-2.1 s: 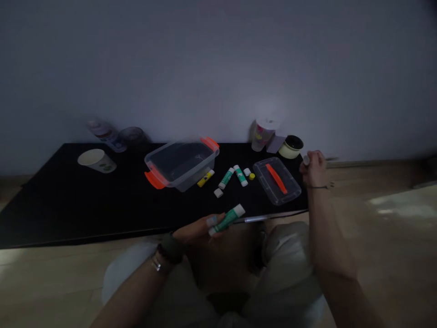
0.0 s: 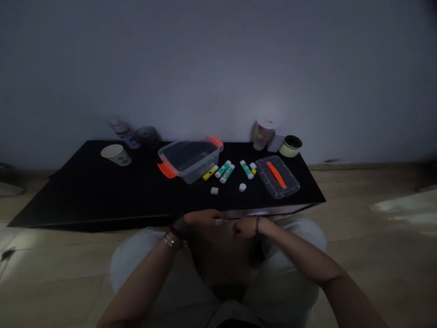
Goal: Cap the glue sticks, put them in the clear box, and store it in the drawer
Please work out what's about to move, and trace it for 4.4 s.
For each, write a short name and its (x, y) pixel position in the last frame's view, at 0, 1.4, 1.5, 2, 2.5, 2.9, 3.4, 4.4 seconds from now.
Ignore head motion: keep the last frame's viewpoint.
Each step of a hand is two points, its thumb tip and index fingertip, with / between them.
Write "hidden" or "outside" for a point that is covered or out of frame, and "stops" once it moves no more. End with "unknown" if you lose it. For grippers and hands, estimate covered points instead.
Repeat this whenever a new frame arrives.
green and white glue stick: (227, 173) (227, 173) (227, 173) (227, 173) (232, 177) (238, 158) (237, 158) (220, 186)
white glue stick cap: (214, 190) (214, 190) (215, 189) (220, 185) (222, 172) (219, 169) (223, 172) (213, 176)
left hand: (228, 206)/(223, 213) (220, 195)/(214, 191) (217, 208)/(216, 195) (223, 191)/(222, 182) (227, 172)/(224, 172) (224, 167)/(224, 170) (224, 169)/(225, 174) (218, 167)/(227, 173)
right hand: (231, 242)/(240, 242) (257, 166)/(254, 187) (259, 165)/(254, 186) (239, 169)/(240, 169) (234, 175)/(231, 177) (236, 167)/(239, 162) (236, 166)/(242, 161) (218, 196)/(222, 190)

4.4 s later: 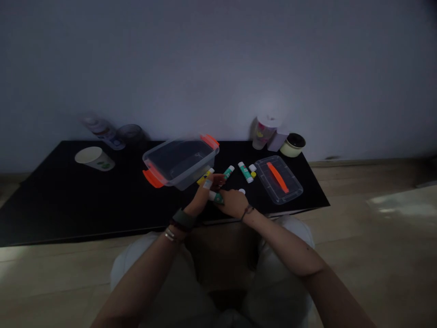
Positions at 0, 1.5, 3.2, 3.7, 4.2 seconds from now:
green and white glue stick: (216, 197) (225, 188) (186, 155) (180, 167) hidden
white glue stick cap: (208, 184) (218, 183) (162, 136) hidden hidden
left hand: (213, 173)/(224, 178) (221, 178)/(226, 180) (180, 142)/(170, 131) (189, 160)/(179, 161) unknown
right hand: (214, 204)/(218, 196) (217, 199)/(221, 199) (211, 189)/(213, 188) (211, 190)/(213, 192) (211, 190)/(213, 193)

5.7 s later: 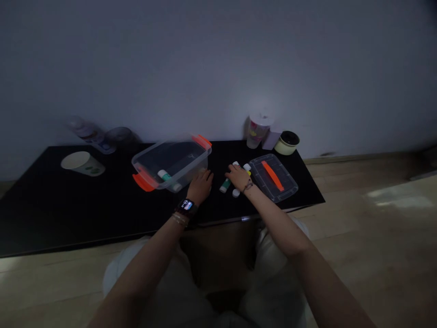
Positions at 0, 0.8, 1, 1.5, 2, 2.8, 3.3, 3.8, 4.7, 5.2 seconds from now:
green and white glue stick: (226, 184) (216, 181) (218, 182) (219, 193) (220, 190) (219, 193) (217, 189) (217, 188) (217, 187) (193, 165)
white glue stick cap: (236, 192) (232, 194) (232, 172) (228, 183) (226, 181) (225, 183) (225, 178) (223, 180) (224, 178) (195, 154)
left hand: (210, 183)/(214, 175) (220, 180)/(218, 177) (221, 181)/(220, 180) (223, 186)/(223, 193) (225, 186)/(223, 193) (222, 186)/(223, 194) (222, 187)/(221, 191) (221, 189)/(220, 189) (217, 191)/(215, 184) (197, 165)/(194, 164)
right hand: (229, 176)/(226, 177) (232, 196)/(232, 189) (231, 173)/(232, 171) (226, 176)/(231, 183) (222, 174)/(226, 184) (219, 175)/(223, 182) (222, 183)/(221, 179) (218, 178)/(224, 181) (217, 181)/(226, 183) (220, 175)/(226, 183)

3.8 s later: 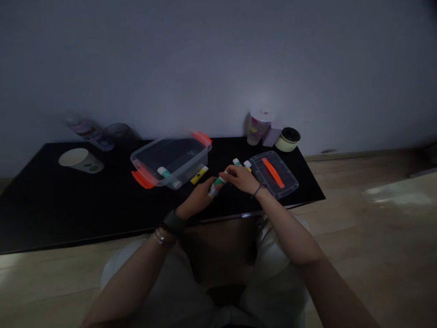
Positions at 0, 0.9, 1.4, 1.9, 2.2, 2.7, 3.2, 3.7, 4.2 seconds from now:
green and white glue stick: (217, 185) (217, 184) (193, 162) (168, 143) (173, 156) (177, 162) (176, 166) (175, 172) (175, 172)
green and white glue stick: (238, 164) (238, 164) (238, 164) (238, 164) (238, 164) (238, 164) (238, 164) (237, 166) (229, 171)
yellow glue stick: (199, 175) (199, 175) (199, 175) (199, 175) (199, 175) (199, 175) (199, 175) (208, 180) (217, 184)
white glue stick cap: (223, 177) (224, 175) (194, 150) (161, 129) (169, 145) (177, 157) (174, 161) (169, 165) (169, 165)
left hand: (221, 186)/(220, 186) (217, 188)/(215, 181) (197, 161)/(194, 161) (173, 140)/(160, 129) (179, 156)/(165, 139) (179, 167)/(179, 158) (180, 160)/(175, 158) (209, 182)/(211, 176) (218, 192)/(223, 187)
right hand: (218, 175)/(224, 178) (217, 177)/(226, 180) (220, 172)/(226, 180) (216, 175)/(223, 180) (215, 177)/(223, 180) (216, 178)/(226, 180) (221, 177)/(230, 177) (237, 173)/(242, 166) (227, 176)/(237, 175)

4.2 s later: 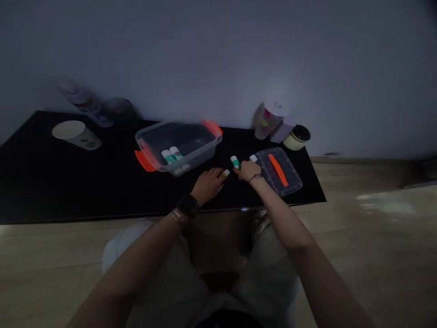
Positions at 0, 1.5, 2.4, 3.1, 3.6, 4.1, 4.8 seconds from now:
green and white glue stick: (236, 164) (218, 170) (220, 171) (223, 174) (222, 184) (224, 180) (224, 180)
yellow glue stick: (223, 176) (251, 179) stops
white glue stick cap: (253, 159) (253, 157) (246, 154) (233, 163) (235, 171) (232, 172) (232, 174)
left hand: (221, 184)/(226, 179) (224, 168)/(221, 170) (227, 174)/(221, 174) (230, 176)/(227, 175) (226, 172)/(233, 186) (232, 178)/(228, 188) (230, 181)/(224, 187)
right hand: (232, 168)/(241, 168) (247, 165)/(242, 163) (246, 153)/(246, 149) (234, 163)/(232, 157) (232, 165)/(236, 168) (229, 163)/(236, 174) (227, 162)/(230, 174)

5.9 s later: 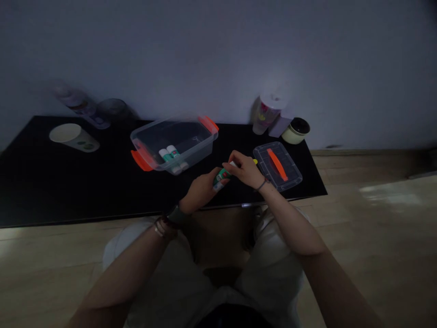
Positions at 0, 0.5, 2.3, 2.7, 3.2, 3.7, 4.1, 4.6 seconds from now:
green and white glue stick: (221, 176) (221, 181) (183, 150) stops
yellow glue stick: (248, 175) (248, 175) (248, 175) (248, 175) (244, 173) (220, 176) stops
white glue stick cap: (231, 165) (229, 172) (181, 144) stops
yellow glue stick cap: (255, 161) (255, 161) (255, 161) (255, 161) (255, 161) (255, 161) (253, 162) (230, 162)
left hand: (228, 180)/(223, 176) (231, 183)/(226, 186) (189, 146)/(183, 140) (213, 168)/(214, 165) (217, 176)/(218, 174) (224, 170)/(226, 175) (221, 166)/(221, 172) (223, 171)/(224, 174)
right hand: (221, 164)/(231, 167) (226, 163)/(230, 171) (237, 151)/(237, 155) (248, 160)/(252, 159) (242, 173)/(244, 160) (229, 171)/(226, 159) (254, 163)/(251, 160) (229, 164)/(228, 163)

